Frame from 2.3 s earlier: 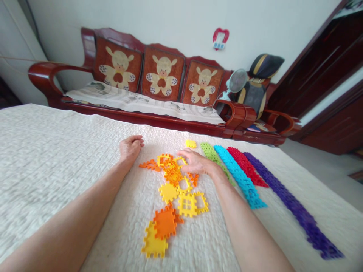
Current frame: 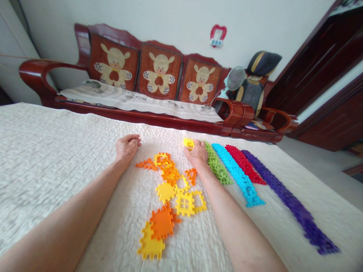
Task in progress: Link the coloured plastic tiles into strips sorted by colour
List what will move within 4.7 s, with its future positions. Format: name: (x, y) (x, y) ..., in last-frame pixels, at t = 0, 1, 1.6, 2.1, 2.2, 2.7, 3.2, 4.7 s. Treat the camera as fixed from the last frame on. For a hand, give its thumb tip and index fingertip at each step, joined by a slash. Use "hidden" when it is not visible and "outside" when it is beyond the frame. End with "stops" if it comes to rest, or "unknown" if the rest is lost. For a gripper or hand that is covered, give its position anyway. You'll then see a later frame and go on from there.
yellow square frame tile: (162, 159) (160, 160) (162, 153) (185, 156) (186, 156) (190, 148) stops
right hand: (187, 147)/(193, 143) (160, 157)/(163, 156) (168, 150)/(167, 148) (186, 156)/(185, 151) (187, 159)/(183, 152) (189, 155)/(187, 145) (190, 153)/(189, 142) (191, 175)/(187, 170)

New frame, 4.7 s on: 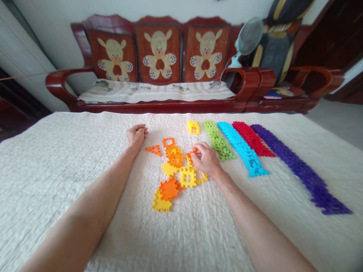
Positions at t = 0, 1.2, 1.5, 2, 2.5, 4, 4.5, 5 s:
solid yellow square tile: (175, 153) (175, 150) (184, 147) (190, 150) (191, 147) (191, 147) (191, 146) (194, 131)
orange triangle tile: (193, 155) (188, 168) stops
right hand: (194, 154)/(190, 149) (180, 155)/(173, 141) (191, 147)/(186, 146) (194, 152)/(189, 141) (194, 151)/(186, 140) (187, 150)/(191, 139) (189, 151)/(190, 139) (190, 134)/(196, 124)

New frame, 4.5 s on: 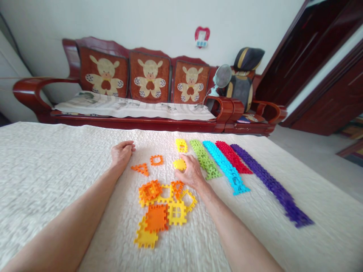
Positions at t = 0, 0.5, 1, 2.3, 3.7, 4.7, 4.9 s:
solid yellow square tile: (180, 165) (182, 149) (182, 147) (181, 149) (181, 149) hidden hidden
yellow square frame tile: (165, 193) (165, 193) (165, 193) (165, 193) (174, 167) (183, 152) (183, 152)
right hand: (178, 170)/(178, 157) (178, 152)/(184, 143) (179, 151)/(185, 143) (167, 181)/(164, 180) (175, 171)/(174, 165) (181, 154)/(187, 150) (180, 154)/(187, 151)

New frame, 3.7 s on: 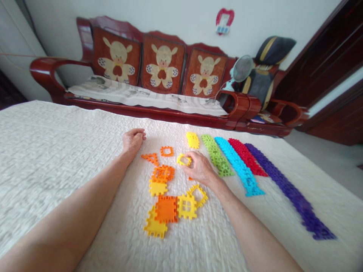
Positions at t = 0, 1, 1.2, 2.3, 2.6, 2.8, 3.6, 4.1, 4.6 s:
yellow square frame tile: (184, 160) (195, 146) (194, 146) (194, 145) (194, 145) (194, 145) hidden hidden hidden
yellow arch frame tile: (198, 196) (198, 196) (198, 196) (197, 192) (195, 165) (190, 157) (193, 154) (196, 149) (196, 150)
right hand: (185, 165)/(184, 158) (192, 148)/(198, 145) (190, 147)/(198, 145) (199, 190)/(192, 187) (203, 167)/(201, 167) (197, 158)/(193, 158) (193, 160)/(195, 152) (194, 151)/(199, 148) (192, 152)/(198, 151)

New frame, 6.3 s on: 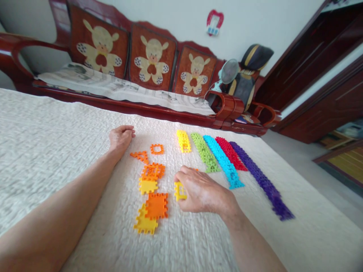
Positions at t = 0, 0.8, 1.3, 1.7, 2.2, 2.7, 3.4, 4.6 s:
yellow four-pane window tile: (181, 191) (173, 159) (172, 160) (175, 162) (187, 149) stops
orange square frame tile: (150, 173) (150, 173) (150, 173) (150, 173) (150, 173) (150, 173) (150, 173) (151, 163)
right hand: (184, 200)/(178, 190) (173, 161)/(173, 154) (171, 166)/(171, 158) (174, 167)/(174, 157) (184, 151)/(187, 142) (183, 151)/(188, 144) (166, 167)/(161, 166) (151, 194)/(147, 175)

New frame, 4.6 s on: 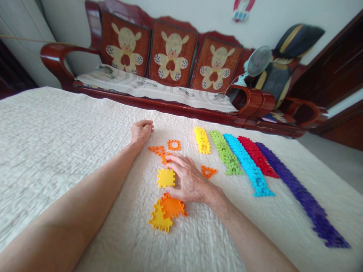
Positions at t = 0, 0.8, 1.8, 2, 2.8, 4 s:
solid yellow square tile: (167, 178) (189, 160) (193, 160) (192, 163) (187, 164) (209, 147)
right hand: (167, 189)/(164, 170) (192, 170)/(187, 160) (198, 156)/(189, 151) (198, 158)/(189, 154) (180, 165)/(187, 161) (203, 151)/(206, 142)

